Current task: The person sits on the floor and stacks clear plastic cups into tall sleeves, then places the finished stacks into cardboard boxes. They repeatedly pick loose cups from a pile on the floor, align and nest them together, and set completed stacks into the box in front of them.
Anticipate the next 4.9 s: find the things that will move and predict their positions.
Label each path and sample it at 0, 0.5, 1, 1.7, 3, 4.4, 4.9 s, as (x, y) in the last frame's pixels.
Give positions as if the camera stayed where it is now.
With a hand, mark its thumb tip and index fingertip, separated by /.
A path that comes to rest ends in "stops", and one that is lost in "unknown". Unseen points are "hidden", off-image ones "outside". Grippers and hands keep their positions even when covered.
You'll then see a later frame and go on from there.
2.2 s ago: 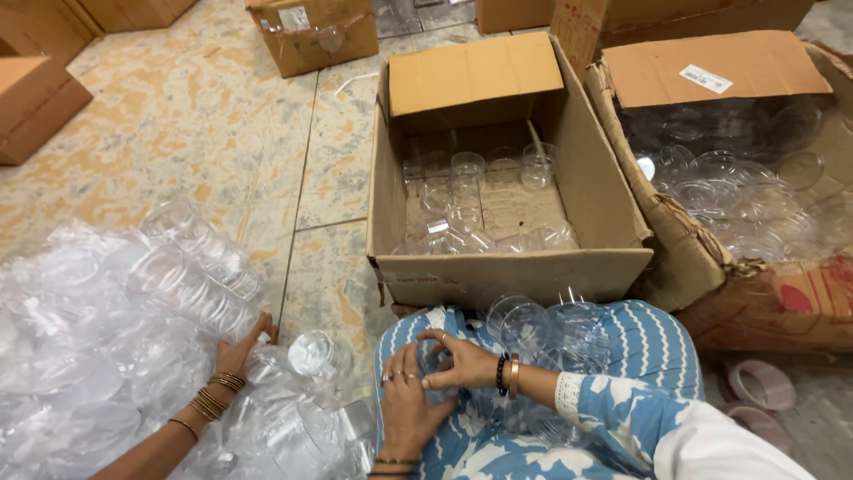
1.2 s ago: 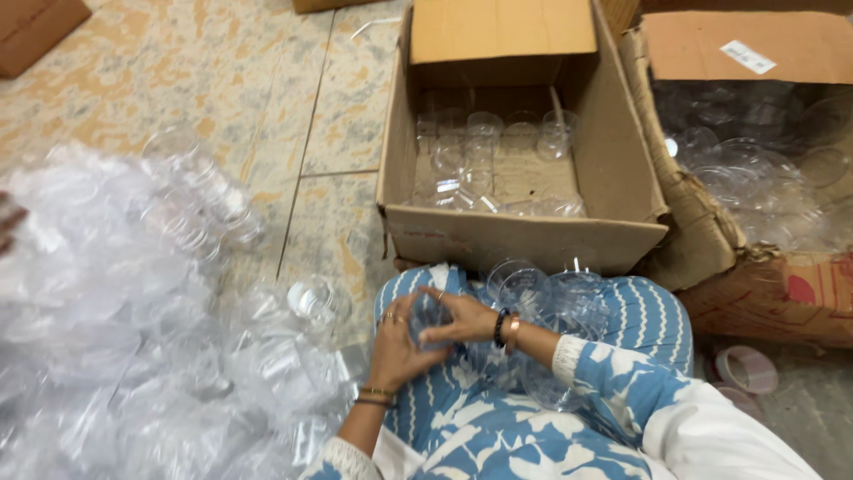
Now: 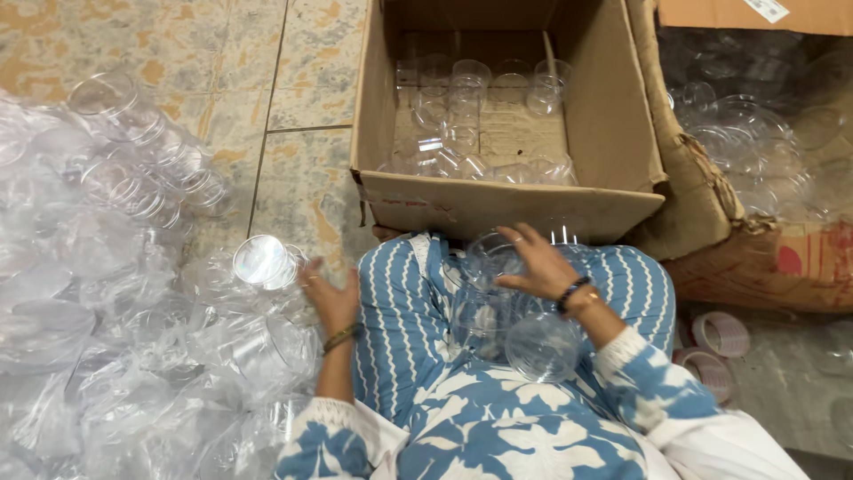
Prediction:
clear plastic cup: (496, 257) (484, 257) (506, 263) (403, 278) (504, 313) (476, 330) (252, 259)
left hand: (356, 265)/(318, 254) (503, 274)/(463, 230) (493, 288)/(460, 237) (361, 273)/(401, 247) (463, 307)/(470, 268) (470, 369)/(452, 295) (283, 244)/(228, 252)
right hand: (498, 284)/(502, 228) (515, 284)/(508, 260) (553, 268)/(550, 245) (500, 264)/(511, 249) (522, 369)/(522, 270) (494, 368)/(488, 271) (513, 316)/(519, 258)

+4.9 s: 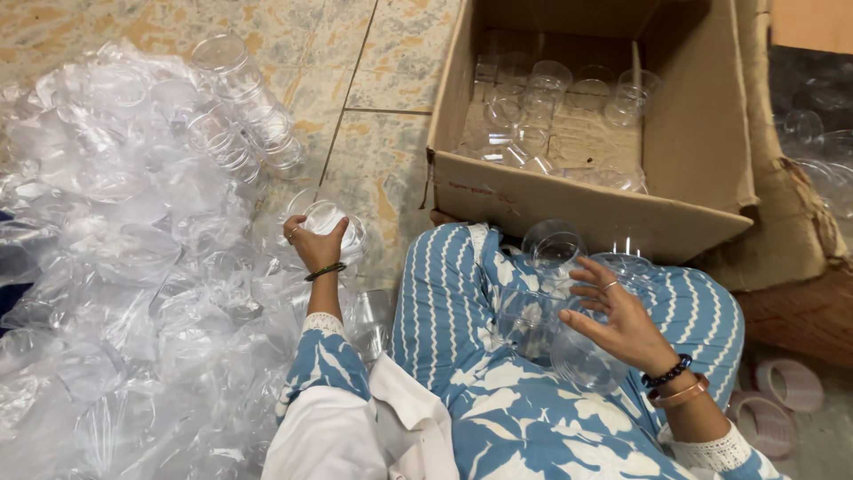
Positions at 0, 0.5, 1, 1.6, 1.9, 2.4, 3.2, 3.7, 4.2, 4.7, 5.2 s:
clear plastic cup: (331, 233) (331, 233) (331, 233) (331, 233) (330, 217) (294, 182) stops
clear plastic cup: (317, 221) (312, 212) (323, 211) (326, 214) (320, 204) (282, 167) stops
crumpled clear plastic bag: hidden hidden hidden hidden hidden (293, 252) (303, 275) (295, 267) (271, 254) (123, 316) outside
left hand: (347, 212)/(298, 210) (320, 201)/(272, 216) (334, 203)/(300, 222) (373, 230)/(372, 237) (357, 209)/(343, 224) (373, 201)/(358, 201) (362, 328)/(357, 307) (364, 296)/(360, 283) (309, 238)/(286, 219) (76, 328)/(42, 330) (4, 460)/outside
right hand: (565, 316)/(578, 260) (531, 302)/(537, 256) (526, 310)/(529, 271) (527, 308)/(529, 268) (539, 306)/(541, 268) (531, 291)/(535, 256) (551, 311)/(552, 276) (541, 307)/(540, 273) (553, 303)/(556, 273) (537, 290)/(537, 259) (537, 292)/(535, 260)

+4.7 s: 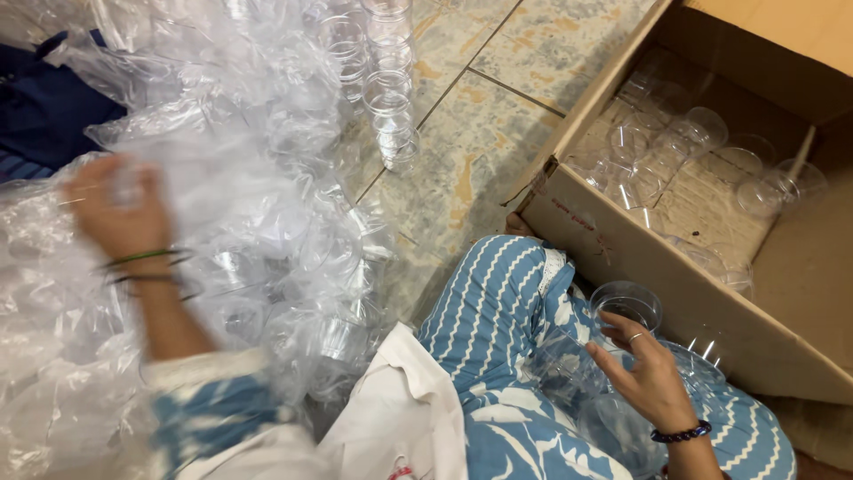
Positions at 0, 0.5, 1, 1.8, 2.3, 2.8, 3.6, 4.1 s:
clear plastic cup: hidden hidden hidden (537, 310) (532, 323) (590, 356) (586, 372) (584, 352)
crumpled clear plastic bag: (193, 180) (55, 359) hidden hidden hidden hidden hidden hidden
left hand: (153, 177)/(126, 166) (56, 268)/(7, 254) (301, 232)/(276, 190) (535, 297)/(569, 278) (526, 297)/(560, 310) (565, 304)/(604, 323) (576, 335)/(592, 317) (567, 314)/(575, 306)
right hand: (589, 348)/(603, 316) (588, 350)/(601, 316) (657, 366)/(682, 339) (660, 406)/(687, 395) (644, 423)/(677, 401) (641, 407)/(649, 369) (588, 437)/(646, 363) (564, 400)/(626, 347)

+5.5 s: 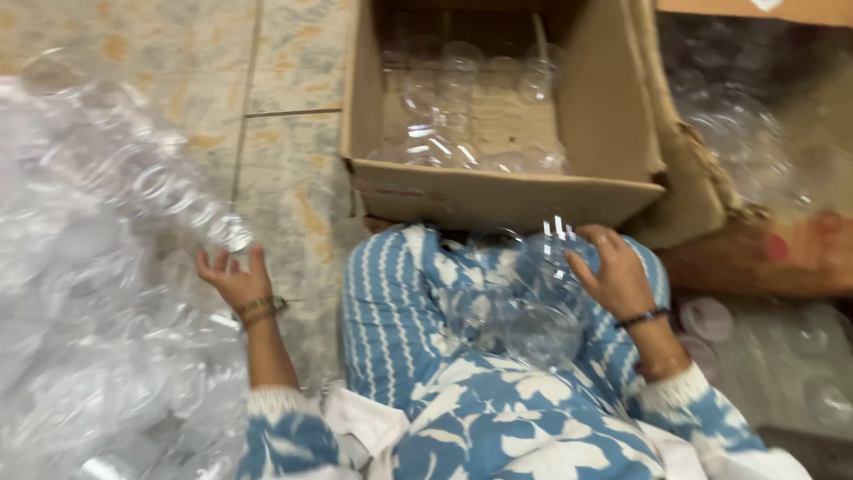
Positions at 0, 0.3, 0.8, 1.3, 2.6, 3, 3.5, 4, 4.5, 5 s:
clear plastic cup: (553, 253) (549, 246) (560, 261) (550, 308) (574, 270) (505, 283) (502, 301) (502, 308) (497, 305) (495, 301)
left hand: (258, 237)/(194, 242) (387, 278)/(358, 256) (484, 280)/(472, 256) (520, 299)/(523, 306) (447, 234)/(460, 222) (476, 274)/(463, 234) (479, 295)/(472, 248) (468, 292)/(474, 254) (457, 293)/(468, 251) (468, 291)/(466, 251)
right hand: (567, 259)/(582, 232) (546, 257)/(566, 211) (561, 273)/(576, 253) (540, 342)/(565, 271) (584, 297)/(577, 245) (531, 314)/(525, 246) (517, 343)/(530, 256) (518, 349)/(523, 264) (514, 349)/(521, 263) (507, 338)/(509, 253)

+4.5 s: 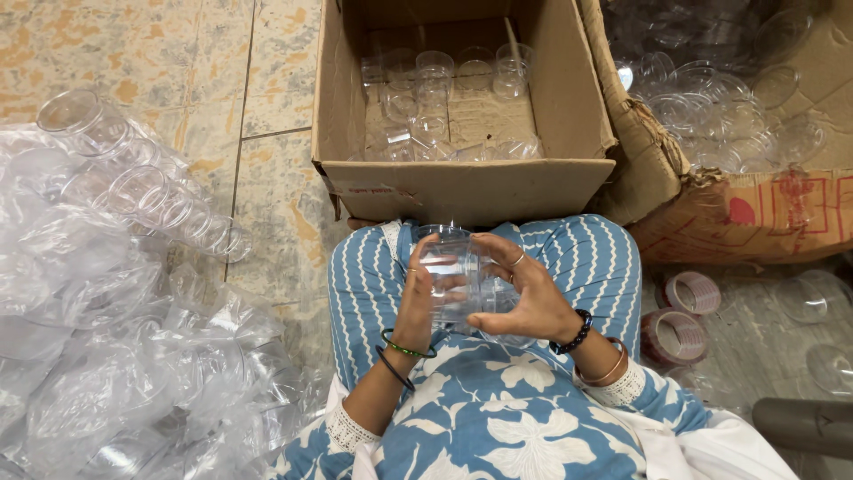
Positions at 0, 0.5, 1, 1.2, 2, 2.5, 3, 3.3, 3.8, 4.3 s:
clear plastic cup: (454, 281) (455, 279) (456, 266) (459, 266) (476, 282) (476, 290) (474, 298) (473, 299) (471, 300) (453, 286)
left hand: (416, 272)/(433, 237) (428, 271)/(434, 239) (462, 286)/(438, 228) (458, 283)/(435, 236) (483, 338)/(456, 251) (486, 336)/(465, 250) (481, 345)/(463, 257) (479, 350)/(462, 255) (487, 345)/(465, 255) (446, 273)/(422, 233)
right hand: (475, 323)/(478, 242) (468, 312)/(468, 234) (469, 317)/(472, 240) (467, 317)/(469, 244) (483, 307)/(493, 278) (490, 328)/(487, 258) (491, 338)/(481, 269) (490, 339)/(478, 275) (480, 329)/(478, 274) (460, 324)/(464, 258)

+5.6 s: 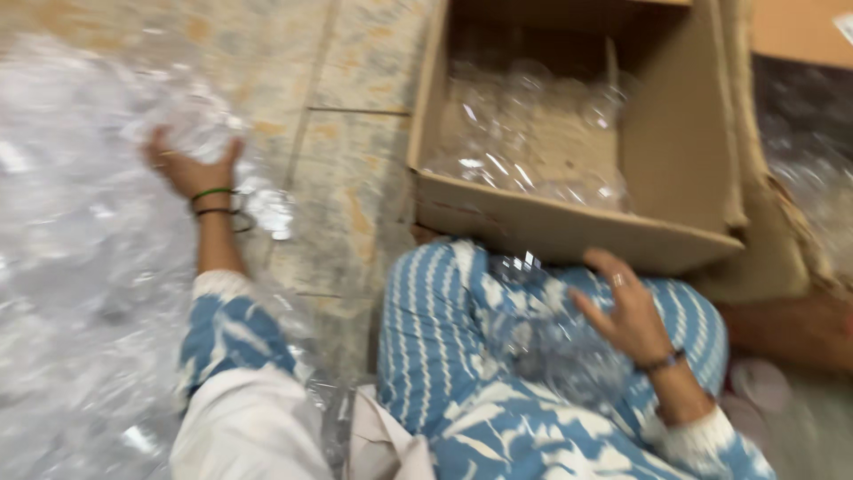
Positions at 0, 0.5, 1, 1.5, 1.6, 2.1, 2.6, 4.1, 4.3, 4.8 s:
clear plastic cup: hidden hidden hidden (634, 308) (601, 328) (578, 360) (559, 355) (350, 233) (335, 259) (288, 246)
clear round plastic lid: (517, 269) (517, 269) (519, 277) (521, 287) (533, 313) (554, 349) (541, 347) (350, 230) (335, 254) (288, 243)
left hand: (244, 128)/(146, 103) (440, 267)/(415, 245) (538, 259)/(487, 238) (534, 325)/(505, 247) (546, 363)/(530, 274) (567, 412)/(576, 314) (563, 408)/(560, 310) (383, 244)/(337, 236) (368, 257)/(325, 236) (305, 249)/(289, 230)
right hand: (575, 297)/(591, 260) (536, 269)/(536, 261) (636, 367)/(662, 336) (613, 331)/(642, 283) (596, 366)/(609, 292) (579, 405)/(587, 317) (560, 394)/(564, 318) (525, 326)/(550, 264) (537, 325)/(558, 270) (545, 311)/(555, 275)

